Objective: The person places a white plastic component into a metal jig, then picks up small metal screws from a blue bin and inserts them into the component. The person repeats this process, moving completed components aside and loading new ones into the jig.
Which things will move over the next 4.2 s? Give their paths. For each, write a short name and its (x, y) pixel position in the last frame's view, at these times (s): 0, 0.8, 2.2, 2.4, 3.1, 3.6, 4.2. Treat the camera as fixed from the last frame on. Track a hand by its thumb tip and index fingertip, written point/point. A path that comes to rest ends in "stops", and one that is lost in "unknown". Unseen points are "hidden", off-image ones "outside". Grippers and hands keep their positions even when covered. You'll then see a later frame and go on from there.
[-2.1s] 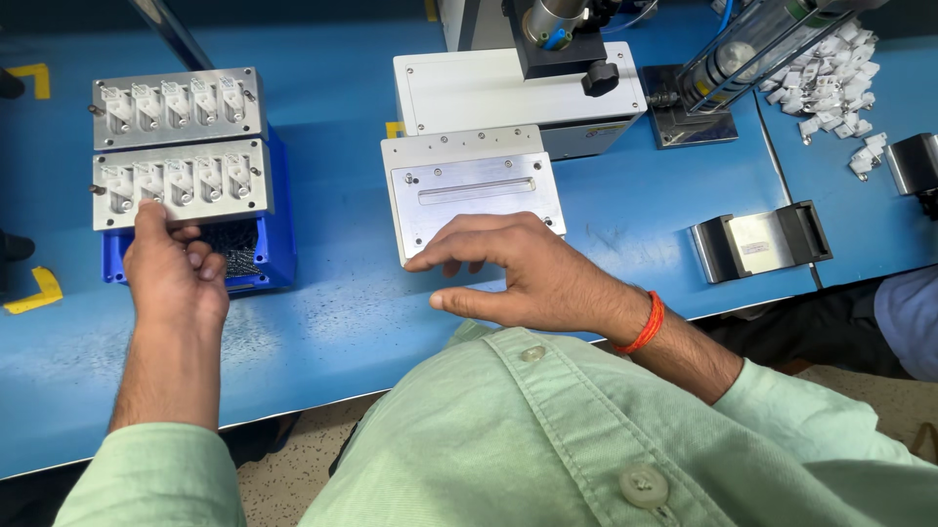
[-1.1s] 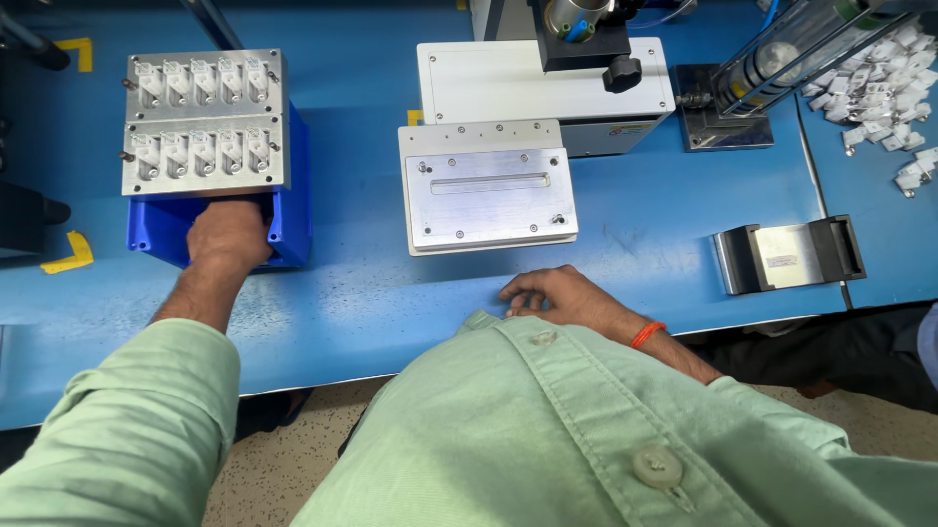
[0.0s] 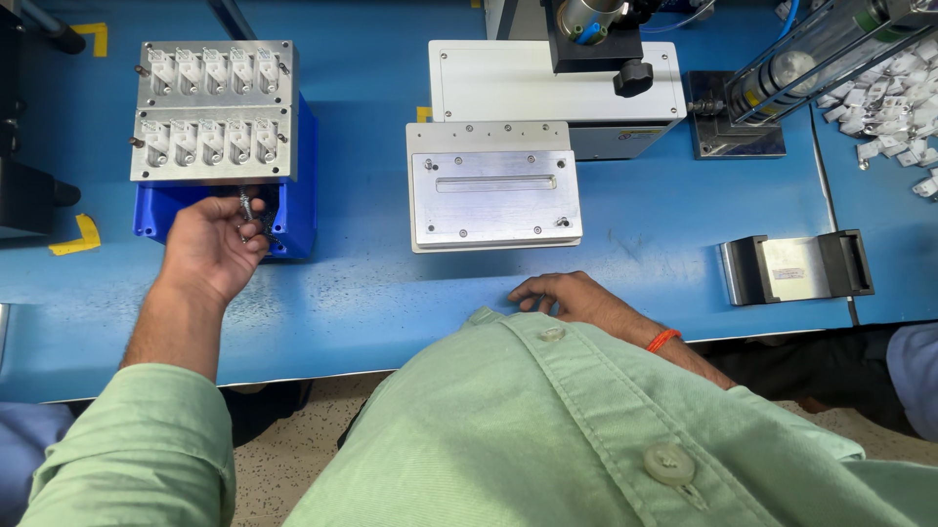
metal jig plate with five white components: hidden hidden hidden hidden (824, 279) (809, 264) (542, 206)
bunch of small metal springs: (249, 214) (263, 256) (360, 255) (372, 269) (427, 261) (427, 283) (386, 302)
left hand: (235, 200)/(244, 196) (239, 223)/(258, 216) (330, 201)/(373, 198) (352, 210)/(398, 209) (424, 230)/(460, 239) (428, 270)/(453, 279) (383, 289)/(410, 287)
right hand: (534, 332)/(514, 300) (540, 330)/(523, 304) (376, 227)/(357, 180) (366, 200)/(350, 180) (515, 205)/(492, 187) (796, 304)/(784, 227) (533, 255)/(507, 147)

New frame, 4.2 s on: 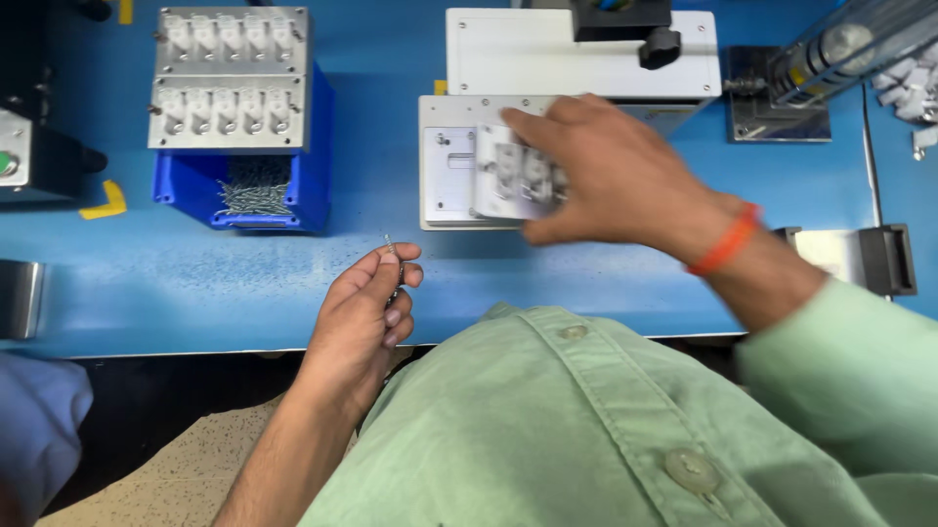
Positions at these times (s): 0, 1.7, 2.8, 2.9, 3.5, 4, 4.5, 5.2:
metal jig plate with five white components: (554, 174) (597, 118) stops
bunch of small metal springs: (394, 268) (462, 223) (512, 223) (515, 221) (525, 210) (525, 201) (522, 197) (493, 177)
left hand: (391, 255)/(419, 256) (458, 197)/(487, 207) (512, 226)/(524, 260) (514, 225)/(525, 259) (528, 217)/(528, 256) (525, 205)/(532, 216) (520, 200)/(526, 209) (487, 181)/(508, 206)
right hand: (547, 230)/(526, 115) (724, 4)/outside (530, 225)/(526, 207) (532, 221)/(529, 206) (542, 212)/(542, 199) (543, 206)/(543, 193) (539, 202)/(540, 189) (550, 209)/(549, 205)

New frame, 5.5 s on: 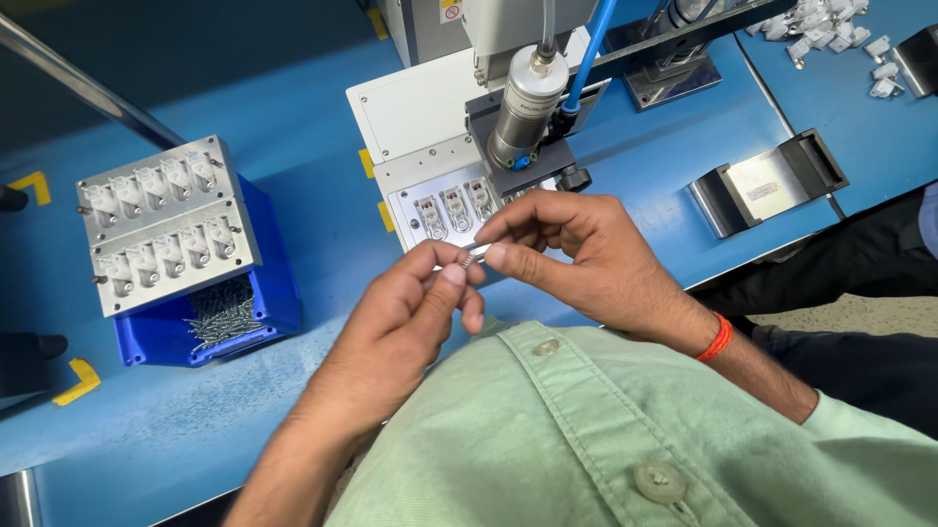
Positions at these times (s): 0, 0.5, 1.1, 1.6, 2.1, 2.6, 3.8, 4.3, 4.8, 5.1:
bunch of small metal springs: (463, 262) (490, 254) (444, 285) (426, 291) (451, 276) (509, 255) (473, 273) (471, 263) (451, 269) (455, 268)
left hand: (458, 272)/(482, 284) (488, 261)/(500, 282) (452, 290)/(471, 280) (438, 291)/(456, 291) (456, 286)/(482, 286) (509, 262)/(538, 278) (476, 292)/(479, 275) (475, 282)/(476, 262) (437, 272)/(449, 259) (443, 274)/(456, 259)
right hand: (496, 261)/(487, 243) (510, 261)/(501, 240) (612, 155)/(612, 136) (583, 155)/(578, 139) (592, 149)/(590, 124) (521, 264)/(505, 239) (608, 142)/(611, 116) (487, 274)/(471, 250) (464, 290)/(453, 250) (461, 294)/(465, 250)

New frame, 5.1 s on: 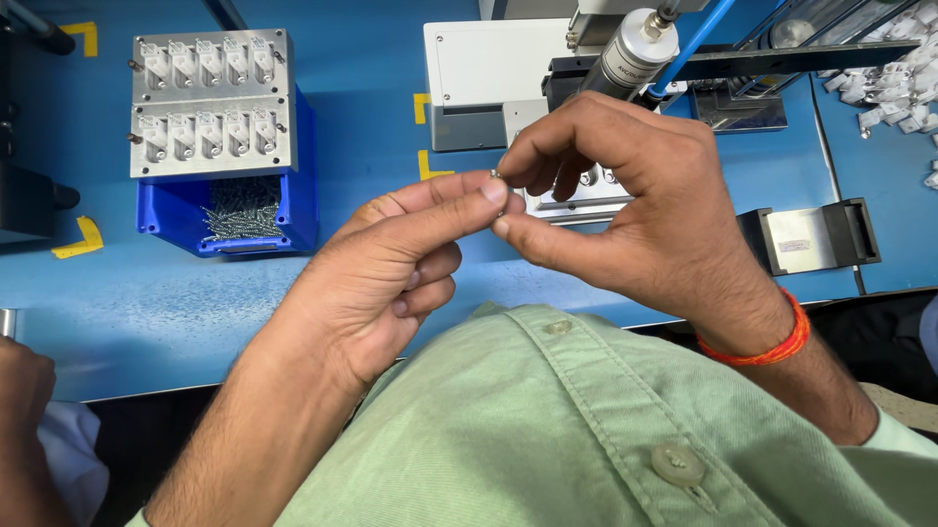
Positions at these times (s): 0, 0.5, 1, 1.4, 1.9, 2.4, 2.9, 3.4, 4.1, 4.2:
bunch of small metal springs: (498, 193) (521, 184) (518, 179) (433, 151) (416, 222) (476, 206) (436, 216) (395, 225) (428, 203) (428, 202)
left hand: (486, 195)/(497, 191) (523, 201)/(488, 183) (512, 198)/(501, 193) (443, 168)/(452, 177) (421, 231)/(424, 230) (477, 217)/(483, 220) (408, 244)/(410, 209) (412, 230)/(395, 152) (430, 217)/(437, 203) (428, 215)/(439, 210)
right hand: (499, 218)/(518, 173) (540, 182)/(524, 165) (534, 183)/(535, 180) (542, 140)/(541, 131) (500, 172)/(504, 162) (485, 214)/(483, 194) (482, 174)/(487, 156) (434, 208)/(427, 175) (438, 202)/(437, 189) (438, 203)/(436, 189)

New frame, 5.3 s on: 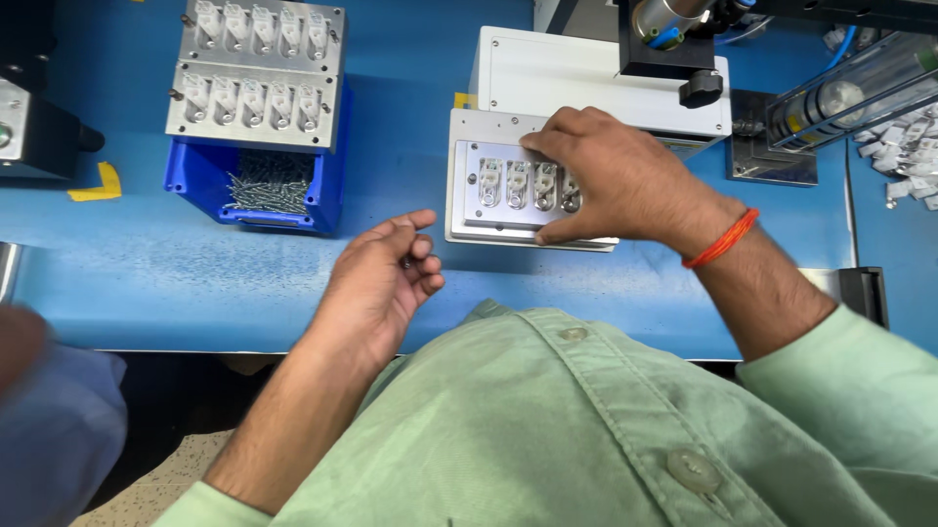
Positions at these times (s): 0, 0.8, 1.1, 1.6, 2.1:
metal jig plate with five white components: (544, 187) (547, 188) (500, 177) (289, 186) (255, 145)
left hand: (412, 223)/(432, 219) (443, 249)/(454, 237) (443, 234)/(450, 227) (267, 206)/(291, 216) (77, 176)/(172, 189)
right hand: (542, 249)/(534, 142) (547, 243)/(539, 141) (509, 242)/(491, 129) (312, 247)/(295, 134) (260, 205)/(268, 107)

